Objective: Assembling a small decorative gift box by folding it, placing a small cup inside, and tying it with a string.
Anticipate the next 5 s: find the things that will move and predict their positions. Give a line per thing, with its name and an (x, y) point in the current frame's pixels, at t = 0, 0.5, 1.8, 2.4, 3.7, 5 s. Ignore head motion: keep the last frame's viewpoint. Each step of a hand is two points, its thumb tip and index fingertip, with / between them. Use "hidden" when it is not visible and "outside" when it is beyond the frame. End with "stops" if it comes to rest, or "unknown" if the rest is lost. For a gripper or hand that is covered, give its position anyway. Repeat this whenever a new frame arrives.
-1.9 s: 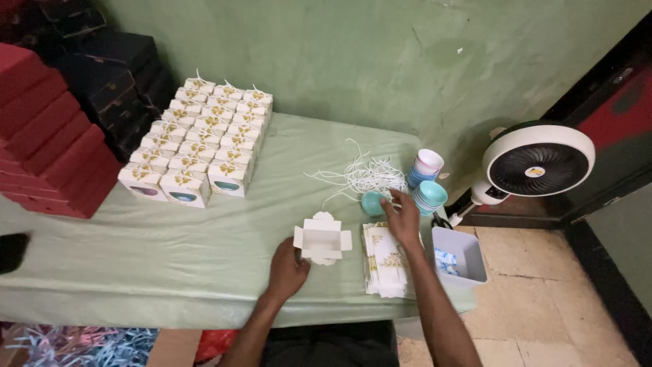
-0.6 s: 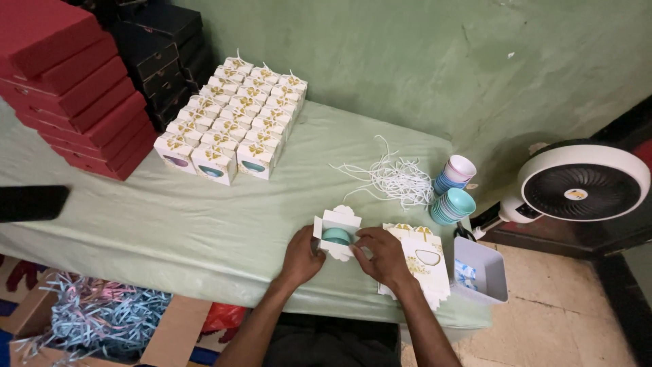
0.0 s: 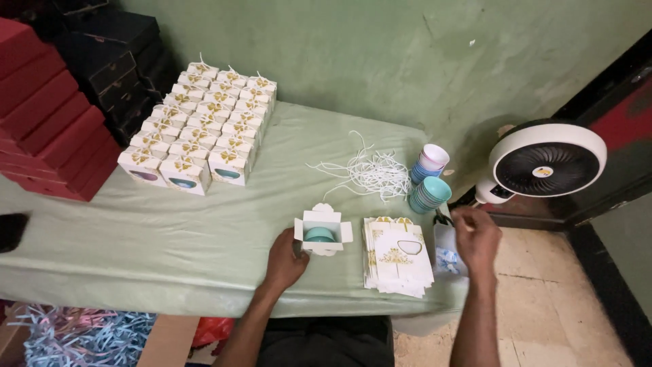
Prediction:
small blue and white packet: hidden hidden (438, 251) (447, 241) (323, 236) hidden
left hand: (303, 251)/(303, 229) (305, 252)/(303, 232) (308, 251)/(304, 233) (305, 251)/(304, 229) (304, 252)/(305, 227) (299, 263)/(299, 239)
right hand: (454, 215)/(453, 215) (476, 253)/(475, 241) (436, 254)/(438, 248) (443, 241)/(449, 243) (331, 237)/(324, 233) (353, 192)/(348, 182)

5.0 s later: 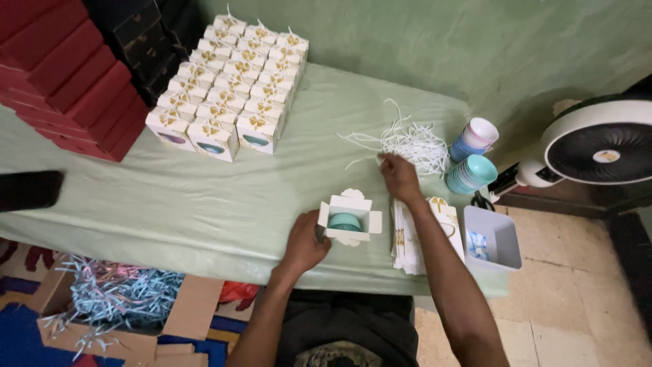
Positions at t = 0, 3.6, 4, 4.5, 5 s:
white and gold gift box: (348, 219) (338, 230) stops
white string: (367, 159) (384, 311) (378, 325) (384, 302) (366, 299)
left hand: (325, 238)/(326, 213) (384, 312)/(374, 321) (380, 309)/(369, 324) (367, 302)/(360, 313) (361, 291)/(366, 294)
right hand: (385, 166)/(379, 155) outside (424, 332)/(411, 292) (381, 307)/(372, 306) (371, 307)/(363, 297)

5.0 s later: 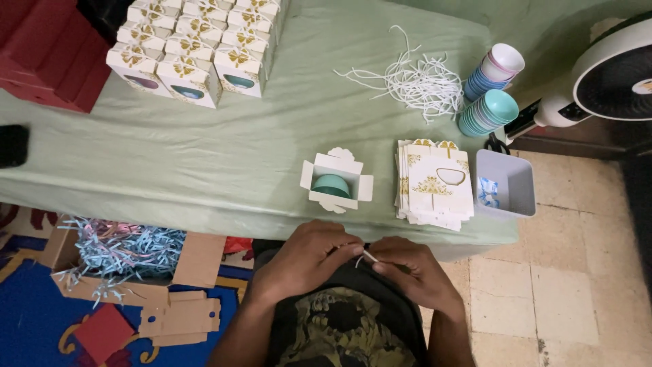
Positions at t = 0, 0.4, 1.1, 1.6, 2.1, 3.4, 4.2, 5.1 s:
white and gold gift box: (335, 181) (335, 181) (335, 181) (335, 181) (335, 181) (335, 181) (338, 175) (321, 171)
small teal cup: (331, 186) (331, 186) (331, 186) (331, 186) (331, 186) (331, 186) hidden (318, 175)
white string: (368, 256) (387, 252) (422, 245) (423, 238) (420, 237) (374, 275) (377, 259) (353, 211)
left hand: (362, 249)/(368, 251) (382, 256)/(348, 274) (379, 257)/(374, 262) (347, 233)/(329, 247) (344, 236)/(327, 245) (385, 248)/(370, 253) (365, 206)/(358, 186) (335, 192)/(335, 190)
right hand: (373, 264)/(365, 254) (372, 263)/(367, 254) (478, 226)/(472, 220) (520, 228)/(515, 224) (522, 229)/(516, 225) (383, 250)/(377, 246) (415, 226)/(414, 226) (350, 200)/(349, 201)

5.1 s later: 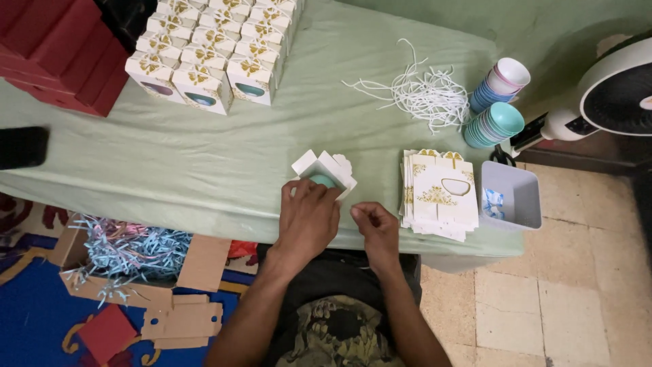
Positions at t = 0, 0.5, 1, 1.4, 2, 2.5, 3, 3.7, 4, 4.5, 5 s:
small teal cup: (322, 181) hidden hidden hidden hidden hidden hidden (329, 188) (335, 188) (336, 189) (330, 187)
white string: (356, 217) (344, 194) (342, 202) (346, 201) (344, 199) hidden hidden (349, 203) (363, 221) (356, 255) (363, 240)
left hand: (338, 199)/(338, 197) (338, 191)/(336, 194) (339, 192)/(337, 195) (335, 192)/(339, 195) (335, 193)/(339, 196) (337, 196)/(341, 198) (342, 194)/(340, 196) (331, 188)/(328, 187) (329, 188)/(328, 188) (333, 187)/(334, 186) (327, 180)/(328, 180)
right hand: (354, 207)/(352, 208) (346, 196)/(343, 200) (345, 201)/(342, 201) (345, 201)/(348, 196) (344, 200)/(347, 196) (343, 201)/(347, 196) (350, 201)/(351, 194) (354, 202)/(356, 194) (373, 203)/(374, 194) (336, 141)/(340, 131) (329, 173)/(332, 166)

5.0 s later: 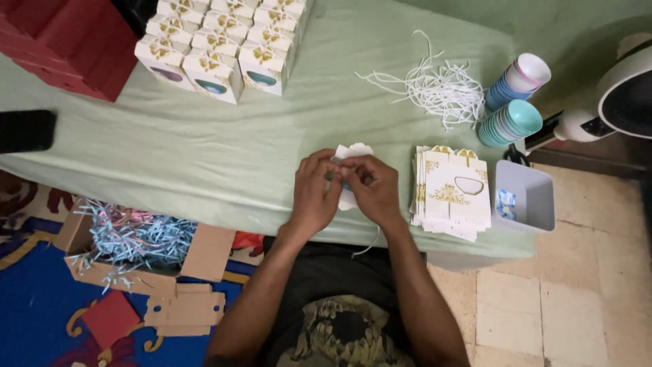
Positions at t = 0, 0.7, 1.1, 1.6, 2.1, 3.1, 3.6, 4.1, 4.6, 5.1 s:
left hand: (338, 177)/(339, 177) (321, 171)/(323, 175) (319, 169)/(323, 175) (313, 167)/(323, 172) (319, 175)/(325, 172) (314, 172)/(324, 175) (315, 171)/(326, 173) (315, 172)/(326, 172) (318, 174)/(329, 168) (321, 171)/(326, 174)
right hand: (341, 170)/(344, 163) (341, 173)/(337, 168) (334, 174)/(332, 171) (329, 173)/(331, 172) (333, 168)/(334, 168) (336, 178)/(329, 177) (333, 177)/(332, 172) stops

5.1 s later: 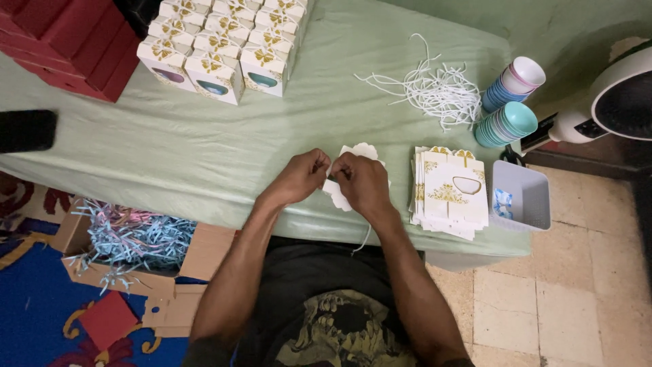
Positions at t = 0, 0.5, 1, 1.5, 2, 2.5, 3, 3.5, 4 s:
white and gold gift box: (350, 175) (353, 178) (354, 176) (351, 179) (362, 159) (360, 120) (369, 88) stops
small teal cup: hidden hidden hidden (346, 183) (358, 163) (358, 125) (366, 94) stops
white string: (367, 234) (368, 236) (329, 170) (350, 181) (360, 161) (360, 125) (367, 92) (366, 87) (369, 86)
left hand: (325, 169)/(329, 171) (330, 171)/(326, 174) (319, 166)/(323, 169) (311, 165)/(313, 154) (330, 148)/(334, 167) (329, 107)/(331, 126) (333, 77)/(337, 95) (332, 78)/(336, 73) (344, 84)/(349, 81)
right hand: (340, 173)/(337, 171) (339, 176)/(337, 174) (338, 175)/(336, 173) (381, 208)/(405, 175) (362, 185)/(376, 162) (375, 146)/(376, 133) (380, 116)/(382, 99) (393, 109)/(392, 89) (396, 99)/(391, 98)

